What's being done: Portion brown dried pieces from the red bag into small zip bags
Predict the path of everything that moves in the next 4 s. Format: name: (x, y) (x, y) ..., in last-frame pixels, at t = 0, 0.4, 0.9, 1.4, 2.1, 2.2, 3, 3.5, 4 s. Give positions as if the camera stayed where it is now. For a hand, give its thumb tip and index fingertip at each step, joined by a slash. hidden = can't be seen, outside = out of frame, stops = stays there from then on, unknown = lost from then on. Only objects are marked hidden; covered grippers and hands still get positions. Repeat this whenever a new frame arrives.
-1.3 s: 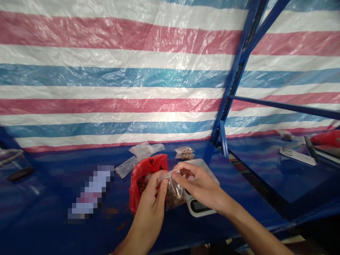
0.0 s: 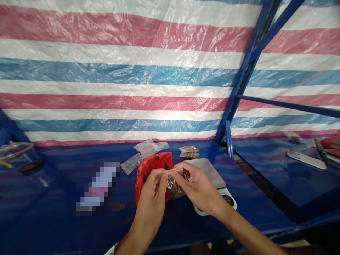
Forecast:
small zip bag full of brown pieces: (175, 184) (175, 183) (212, 141) (206, 146) (199, 153) stops
small clear zip bag: (161, 146) (161, 146) (161, 146) (161, 146) (164, 145) (166, 146) (126, 171) (147, 186) (140, 175)
small clear plastic scoop cup: (156, 176) (156, 176) (156, 176) (156, 176) (156, 176) (156, 176) (156, 177) (159, 175) (164, 171)
left hand: (169, 173)/(171, 175) (172, 173)/(174, 177) (167, 181)/(164, 169) (182, 209)/(193, 216) (173, 192)/(182, 191) (166, 181)/(168, 174) (131, 161)/(128, 154) (146, 187)/(149, 179) (143, 176)/(146, 172)
right hand: (171, 171)/(171, 176) (171, 173)/(170, 175) (208, 140)/(209, 140) (186, 146)/(183, 149) (165, 141)/(164, 144) (170, 142)/(169, 145) (157, 183)/(153, 175) (163, 180)/(163, 176) (171, 172)/(163, 169)

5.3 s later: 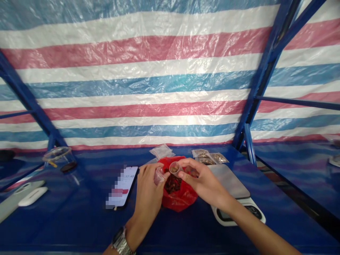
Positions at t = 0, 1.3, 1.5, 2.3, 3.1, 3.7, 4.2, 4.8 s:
small clear zip bag: (159, 176) (169, 179) (169, 178) (164, 175) (163, 177) (163, 173) (160, 173) (154, 170)
small clear plastic scoop cup: (175, 169) (172, 174) (172, 171) (178, 163) (180, 176) (179, 175) (179, 174) (176, 174)
left hand: (165, 173)/(165, 167) (176, 178)/(173, 166) (174, 176)/(172, 166) (168, 172)/(169, 167) (164, 179)/(166, 176) (168, 176)/(169, 174) (168, 175)/(168, 170) (163, 169)/(160, 165)
right hand: (178, 173)/(175, 169) (182, 176)/(166, 171) (177, 174)/(169, 167) (185, 167)/(176, 162) (185, 179)/(177, 172) (182, 179)/(176, 172) (183, 180)/(177, 169) (183, 180)/(175, 171)

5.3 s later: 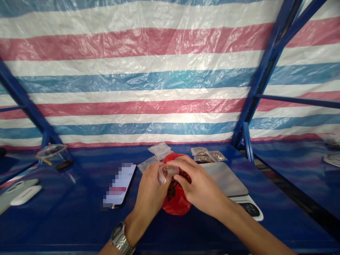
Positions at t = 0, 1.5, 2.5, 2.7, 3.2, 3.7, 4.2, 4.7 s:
small clear zip bag: (163, 176) (163, 186) (155, 176) (155, 175) (161, 177) (163, 179) (161, 180) (153, 175)
small clear plastic scoop cup: (171, 171) (181, 182) (176, 179) (176, 177) (172, 167) (168, 173) (179, 177) (176, 177)
left hand: (169, 171)/(168, 172) (163, 192)/(162, 187) (162, 177)/(162, 177) (163, 175)/(161, 176) (167, 175)/(165, 178) (171, 176)/(168, 176) (165, 183)/(162, 181) (165, 173)/(163, 174)
right hand: (179, 174)/(165, 166) (192, 185)/(176, 182) (183, 185)/(174, 177) (184, 184)/(173, 177) (179, 173)/(171, 165) (177, 174)/(161, 169) (186, 183)/(177, 176) (186, 184)/(173, 180)

